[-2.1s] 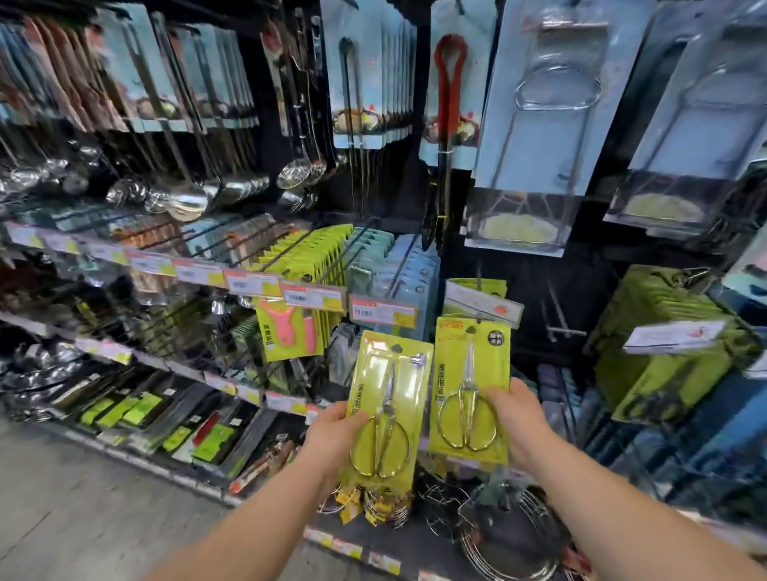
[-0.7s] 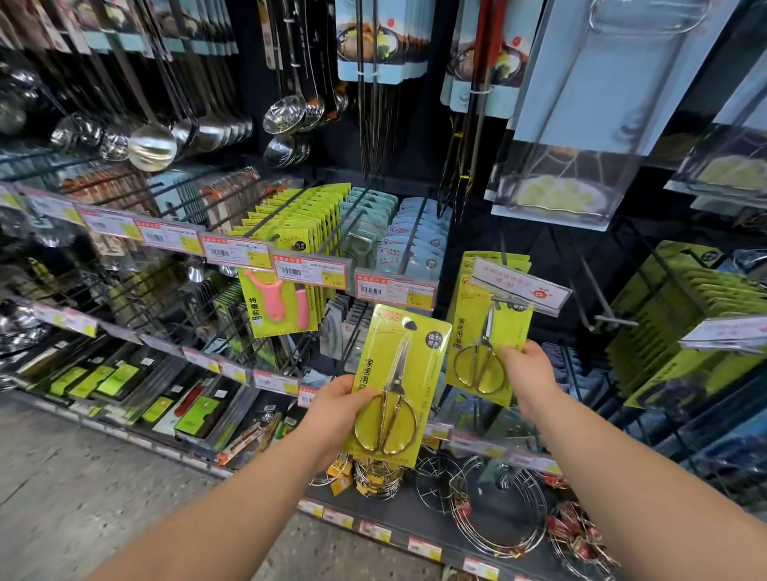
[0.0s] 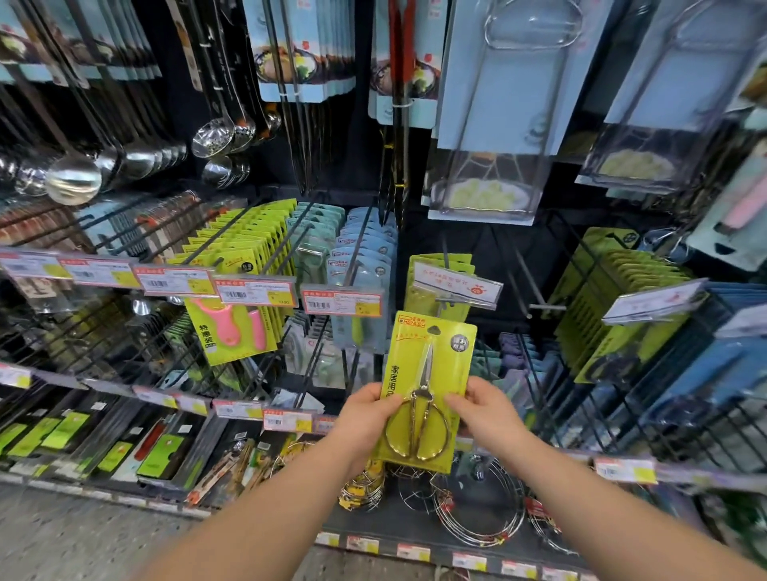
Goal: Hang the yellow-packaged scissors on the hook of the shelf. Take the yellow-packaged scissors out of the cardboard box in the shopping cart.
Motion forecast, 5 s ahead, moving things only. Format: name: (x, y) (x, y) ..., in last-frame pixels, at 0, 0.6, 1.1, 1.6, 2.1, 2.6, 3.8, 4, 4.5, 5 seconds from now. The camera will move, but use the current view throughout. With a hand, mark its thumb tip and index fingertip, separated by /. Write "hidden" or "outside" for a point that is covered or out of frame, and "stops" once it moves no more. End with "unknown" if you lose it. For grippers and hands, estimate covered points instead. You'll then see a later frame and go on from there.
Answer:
yellow-packaged scissors: (424, 391) (443, 368) (441, 344) (437, 325) (440, 332) (440, 332) hidden hidden hidden hidden
left hand: (401, 397)/(409, 395) (422, 370)/(425, 381) (421, 348)/(415, 358) (417, 332)/(399, 329) (437, 416)/(419, 355) outside/(551, 489) unknown
right hand: (442, 391)/(440, 393) (461, 364)/(458, 371) (459, 343)/(466, 354) (461, 335)/(469, 329) (493, 416)/(499, 367) outside/(682, 539) unknown

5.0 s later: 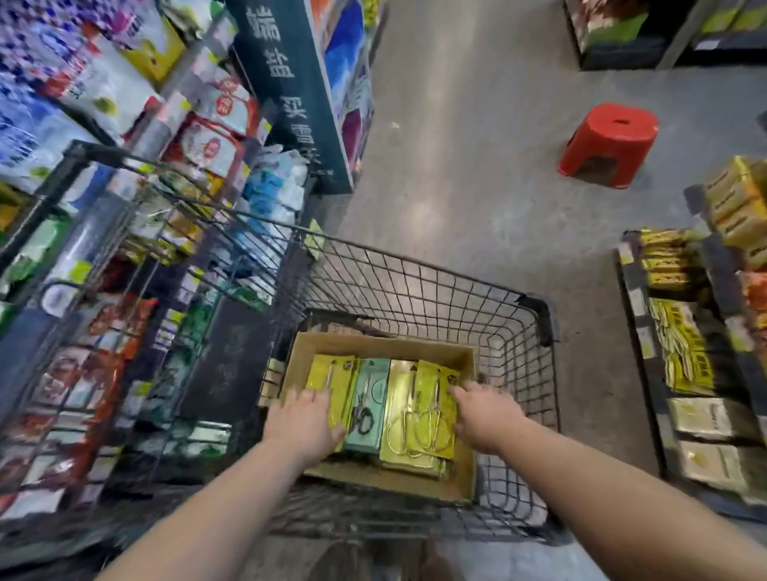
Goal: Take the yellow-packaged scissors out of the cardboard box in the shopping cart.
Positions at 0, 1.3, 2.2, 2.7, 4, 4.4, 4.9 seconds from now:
yellow-packaged scissors: (433, 410) (433, 406) (424, 405) (446, 407) (437, 426) (446, 405) (457, 401)
yellow-packaged scissors: (399, 412) (399, 412) (399, 412) (411, 411) (415, 421) (374, 407) (368, 408)
left hand: (349, 421)/(328, 385) (416, 412)/(415, 414) (319, 400)/(318, 390) (394, 421)/(392, 403) (401, 413)/(396, 409) (353, 399)/(358, 396) (347, 397)/(343, 401)
right hand: (452, 422)/(449, 390) (426, 441)/(433, 412) (427, 415)/(433, 407) (452, 416)/(454, 404) (446, 436)/(444, 425) (454, 415)/(455, 402) (465, 412)/(464, 399)

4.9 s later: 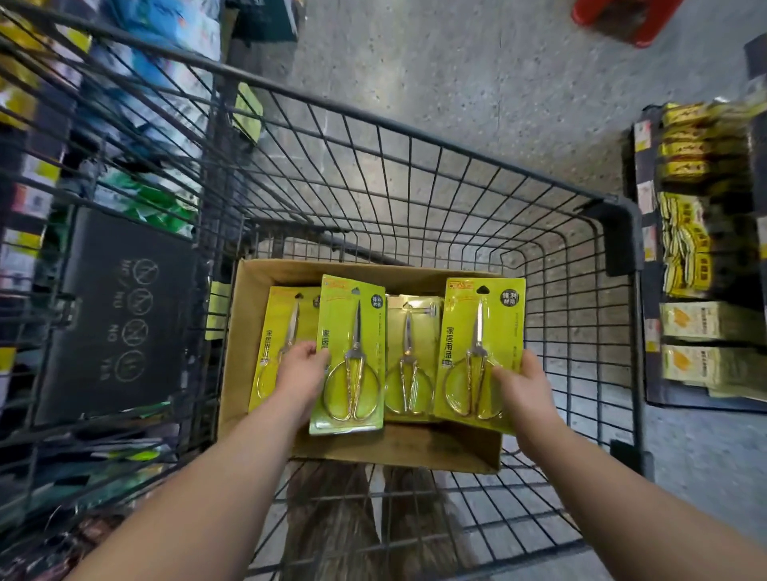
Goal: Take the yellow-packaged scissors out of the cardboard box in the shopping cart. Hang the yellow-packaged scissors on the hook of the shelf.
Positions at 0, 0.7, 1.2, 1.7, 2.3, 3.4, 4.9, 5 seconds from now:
yellow-packaged scissors: (481, 352) (465, 343) (421, 302) (375, 384) hidden hidden hidden hidden
yellow-packaged scissors: (351, 355) (345, 359) (276, 316) (164, 448) hidden hidden hidden hidden
left hand: (325, 352)/(319, 353) (313, 352)/(313, 346) (211, 310)/(234, 312) (62, 516)/(94, 504) unknown
right hand: (495, 368)/(492, 351) (478, 354)/(483, 344) (447, 313)/(451, 291) (409, 368)/(408, 281) unknown

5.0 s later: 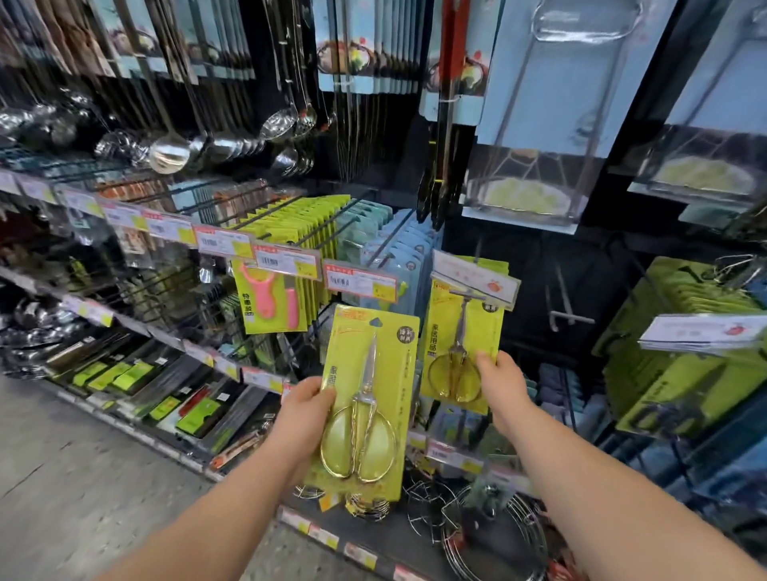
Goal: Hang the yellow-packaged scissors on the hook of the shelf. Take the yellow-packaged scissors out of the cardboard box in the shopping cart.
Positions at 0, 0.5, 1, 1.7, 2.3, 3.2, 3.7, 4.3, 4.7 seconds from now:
yellow-packaged scissors: (461, 347) (459, 326) (459, 326) (459, 326) (459, 326) (459, 326) hidden hidden hidden
yellow-packaged scissors: (366, 401) (407, 413) (516, 427) (536, 401) (534, 354) (530, 344) (530, 344) hidden hidden
left hand: (332, 393)/(345, 396) (375, 399)/(383, 405) (475, 410)/(485, 417) (497, 385)/(492, 384) (499, 353)/(496, 354) (574, 449)/(566, 392) outside unknown
right hand: (480, 347)/(487, 348) (468, 358)/(464, 370) (546, 431)/(537, 432) (563, 402)/(550, 407) (549, 359)/(563, 372) (632, 481)/(654, 437) outside unknown

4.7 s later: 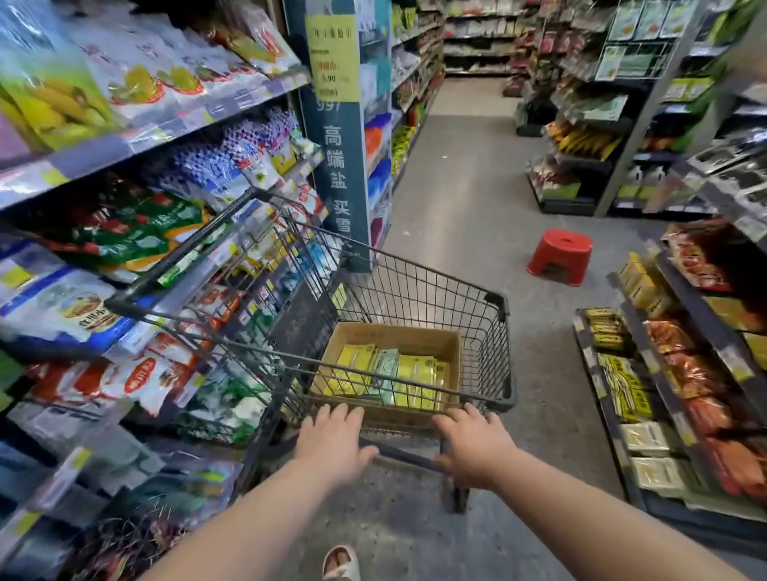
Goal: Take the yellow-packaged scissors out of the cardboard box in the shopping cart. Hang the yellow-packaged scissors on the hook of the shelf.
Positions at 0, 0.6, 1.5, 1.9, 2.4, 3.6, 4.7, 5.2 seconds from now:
yellow-packaged scissors: (415, 382) (415, 382) (415, 382) (415, 382) (415, 381) (408, 322) (278, 280) (65, 506)
yellow-packaged scissors: (350, 369) (350, 369) (350, 369) (350, 369) (352, 370) (352, 328) (210, 338) outside
left hand: (378, 440)/(360, 398) (359, 347)/(353, 331) (361, 353)/(350, 347) (359, 371)/(345, 363) (359, 378)/(339, 371) (341, 330)/(345, 325) (192, 345)/(187, 345) outside
right hand: (432, 451)/(432, 410) (412, 356)/(418, 336) (432, 356)/(428, 349) (420, 381)/(428, 375) (418, 385)/(437, 383) (420, 325)/(420, 327) (297, 283)/(293, 283) (115, 462)/(102, 463)

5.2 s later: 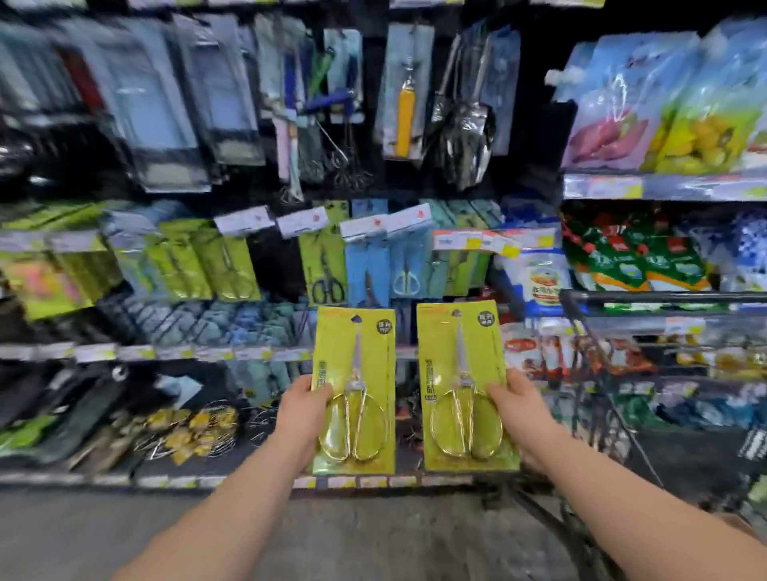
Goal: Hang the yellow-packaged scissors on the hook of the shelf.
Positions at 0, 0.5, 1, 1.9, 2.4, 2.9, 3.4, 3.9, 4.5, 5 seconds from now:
yellow-packaged scissors: (465, 386) (228, 409) (135, 326) (130, 241) (108, 233) (128, 221) (113, 195) (113, 195) (113, 195) hidden
yellow-packaged scissors: (355, 389) (147, 436) (85, 381) (135, 315) (136, 302) (157, 302) (163, 304) (191, 299) (201, 290) (222, 276)
left hand: (332, 392)/(333, 387) (118, 448)/(129, 437) (57, 388)/(58, 381) (113, 319)/(121, 314) (122, 300)/(129, 300) (140, 298)/(146, 299) (148, 303)/(155, 301) (178, 297)/(184, 294) (187, 291)/(193, 285) (202, 279)/(206, 279)
right hand: (486, 387)/(480, 379) (295, 386)/(302, 374) (217, 335)/(215, 336) (226, 283)/(224, 284) (230, 284)/(234, 290) (238, 271)/(251, 279) (235, 272)/(251, 274) (207, 291)/(210, 297) (220, 283)/(221, 288) (236, 270)/(234, 272)

